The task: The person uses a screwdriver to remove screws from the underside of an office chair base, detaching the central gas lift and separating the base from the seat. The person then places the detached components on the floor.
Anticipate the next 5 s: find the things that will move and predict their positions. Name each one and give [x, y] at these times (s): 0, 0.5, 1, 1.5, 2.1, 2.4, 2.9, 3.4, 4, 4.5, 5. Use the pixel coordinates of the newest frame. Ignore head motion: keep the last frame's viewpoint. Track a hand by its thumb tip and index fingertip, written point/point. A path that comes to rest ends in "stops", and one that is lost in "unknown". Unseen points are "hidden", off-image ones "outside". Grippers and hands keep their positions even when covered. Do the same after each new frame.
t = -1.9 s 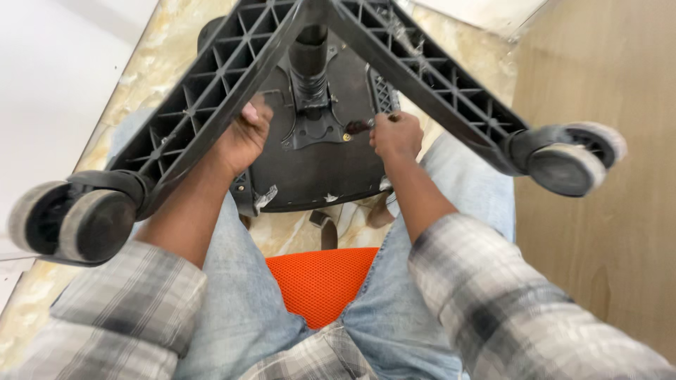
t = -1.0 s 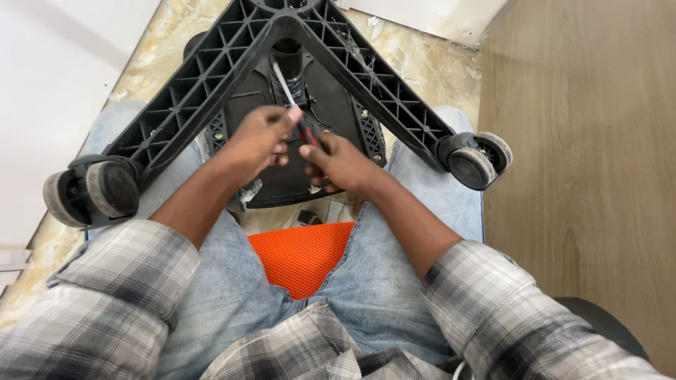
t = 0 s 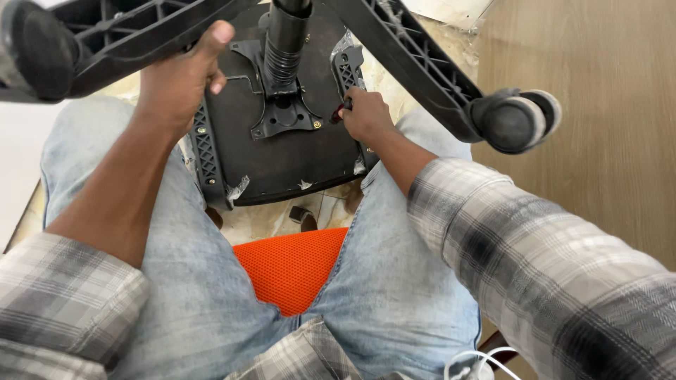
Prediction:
red and black screwdriver: [342, 108] [339, 106] [339, 106] [332, 115] [330, 113] [337, 117] [330, 115] [334, 121] [342, 104] [342, 117] [330, 127]
black five-star wheeled chair base: [290, 5] [410, 66] [409, 67] [398, 66] [365, 47] [373, 53] [367, 60] [361, 60] stops
left hand: [225, 29]/[213, 43] [212, 20]/[210, 40] [200, 39]/[196, 50] [198, 30]/[191, 41] [209, 22]/[161, 16] [206, 19]/[158, 15] [201, 25]/[187, 41] [202, 25]/[184, 42] [203, 37]/[195, 49] [334, 116]/[339, 131] [322, 119]/[335, 136]
right hand: [340, 113]/[348, 101] [339, 110]/[344, 96] [339, 111]/[344, 98] [336, 110]/[351, 106] [334, 119]/[330, 102] [339, 100]/[352, 99] [328, 104]/[331, 97] [339, 118]/[348, 116] [338, 109]/[348, 98] [335, 110]/[356, 109] [336, 129]/[327, 111]

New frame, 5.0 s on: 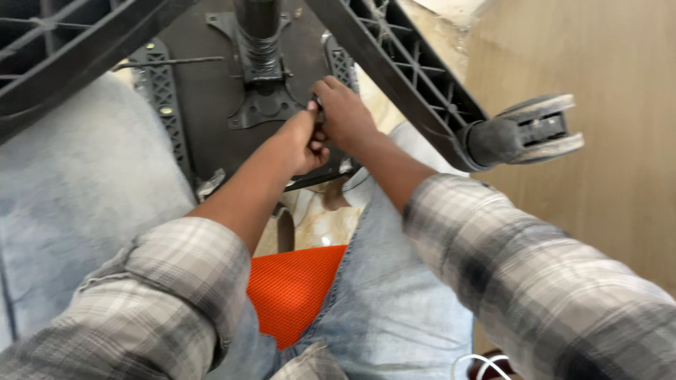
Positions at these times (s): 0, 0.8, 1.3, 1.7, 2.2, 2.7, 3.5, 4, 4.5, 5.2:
red and black screwdriver: [318, 111] [311, 111] [304, 114] [296, 126] [305, 123] [303, 117] [306, 117] [309, 119] [309, 115] [305, 123]
left hand: [310, 100]/[322, 123] [302, 100]/[311, 117] [297, 105]/[300, 114] [293, 105]/[321, 113] [303, 106]/[309, 110] [299, 102]/[317, 106] [304, 106]/[323, 106] [302, 109]/[318, 114] [300, 103]/[314, 113] [295, 100]/[317, 113]
right hand: [324, 115]/[317, 93] [306, 105]/[321, 104] [298, 118]/[316, 116] [298, 111]/[315, 109] [307, 118]/[320, 113] [306, 103]/[312, 110] [308, 115]/[312, 109] [312, 116]/[304, 104] [313, 115]/[306, 98] [314, 109]/[313, 110]

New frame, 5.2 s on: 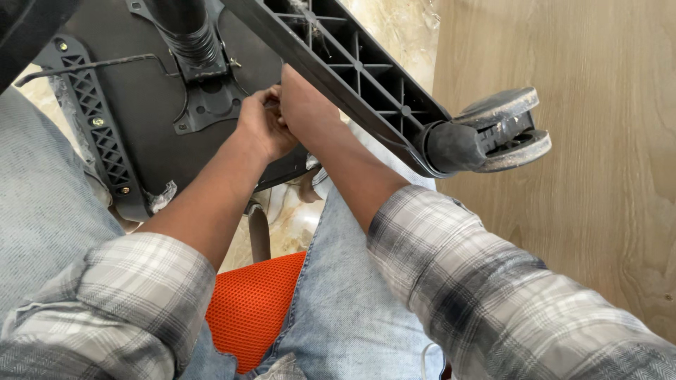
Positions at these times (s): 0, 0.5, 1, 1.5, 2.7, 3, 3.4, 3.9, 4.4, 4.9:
red and black screwdriver: [275, 103] [273, 97] [276, 99] [275, 87] [278, 103] [285, 95] [278, 110] [287, 109] [277, 106] [285, 98]
left hand: [261, 76]/[287, 89] [263, 81]/[288, 91] [268, 89]/[282, 106] [260, 82]/[283, 103] [271, 91]/[301, 103] [274, 90]/[297, 97] [270, 93]/[297, 103] [279, 92]/[290, 102] [268, 91]/[275, 113] [278, 100]/[284, 117]
right hand: [282, 86]/[282, 87] [276, 94]/[271, 79] [279, 94]/[272, 84] [267, 86]/[270, 91] [280, 93]/[298, 98] [273, 95]/[290, 100] [277, 94]/[296, 102] [286, 84]/[285, 107] [280, 84]/[280, 110] [291, 117]/[294, 102]

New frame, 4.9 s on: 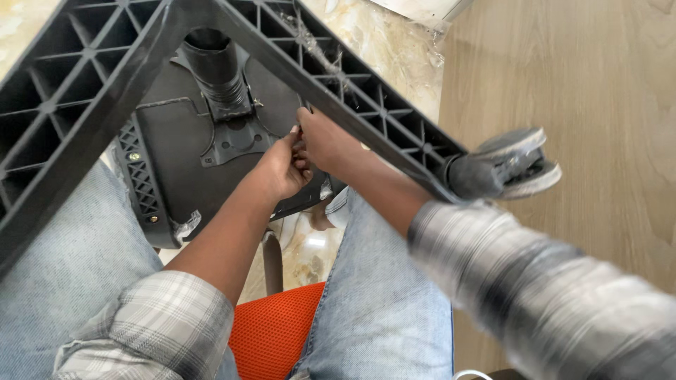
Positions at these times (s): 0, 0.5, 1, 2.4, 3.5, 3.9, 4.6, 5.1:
red and black screwdriver: [301, 127] [302, 131] [288, 145] [292, 150] [288, 154] [289, 151] [295, 144] [292, 142]
right hand: [307, 143]/[309, 130] [301, 124]/[321, 115] [308, 152]/[287, 146] [294, 143]/[307, 138] [287, 154]/[299, 138] [293, 159]/[302, 144] [296, 161]/[296, 138] [295, 156]/[300, 138]

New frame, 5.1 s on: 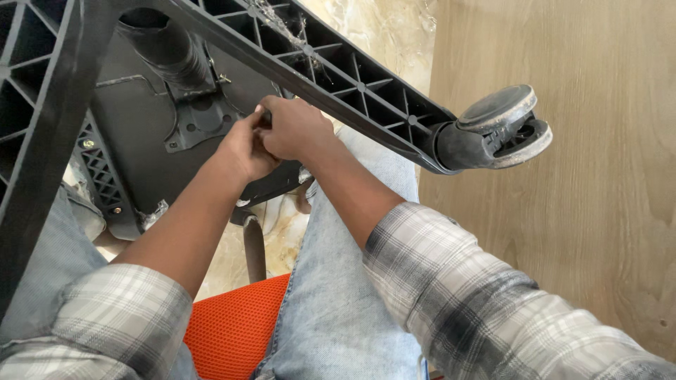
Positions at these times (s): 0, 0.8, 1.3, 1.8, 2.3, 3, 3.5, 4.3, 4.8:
red and black screwdriver: [264, 120] [269, 117] [269, 131] [272, 129] [281, 156] [253, 145] [282, 160] [288, 166] [291, 166]
left hand: [257, 111]/[270, 120] [262, 109]/[267, 125] [269, 115]/[268, 131] [249, 135]/[243, 138] [252, 131]/[238, 122] [238, 129]/[228, 136] [241, 130]/[227, 133] [245, 135]/[237, 132] [246, 137]/[240, 133]
right hand: [265, 136]/[271, 115] [273, 128]/[278, 119] [274, 127]/[285, 124] [278, 113]/[291, 123] [284, 121]/[303, 146] [239, 112]/[246, 127] [278, 130]/[286, 133] [272, 125]/[284, 133] [285, 130]/[292, 129]

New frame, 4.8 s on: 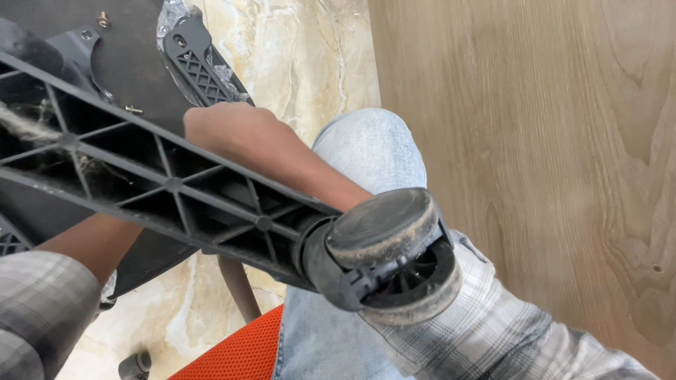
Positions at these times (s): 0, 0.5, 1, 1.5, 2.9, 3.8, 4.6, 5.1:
red and black screwdriver: [229, 194] [234, 192] [238, 200] [233, 188] outside hidden outside outside
black five-star wheeled chair base: [137, 174] [137, 174] [137, 174] [137, 174] [137, 174] [9, 198] outside outside
left hand: [195, 159]/[189, 155] [177, 157]/[172, 158] [181, 158]/[166, 155] [186, 152]/[170, 149] outside unknown
right hand: [197, 159]/[214, 151] [244, 171]/[249, 172] [234, 180]/[252, 185] [234, 167]/[246, 174] [43, 367]/[34, 344] outside/[7, 251] [193, 150]/[191, 140] [222, 171]/[208, 163]

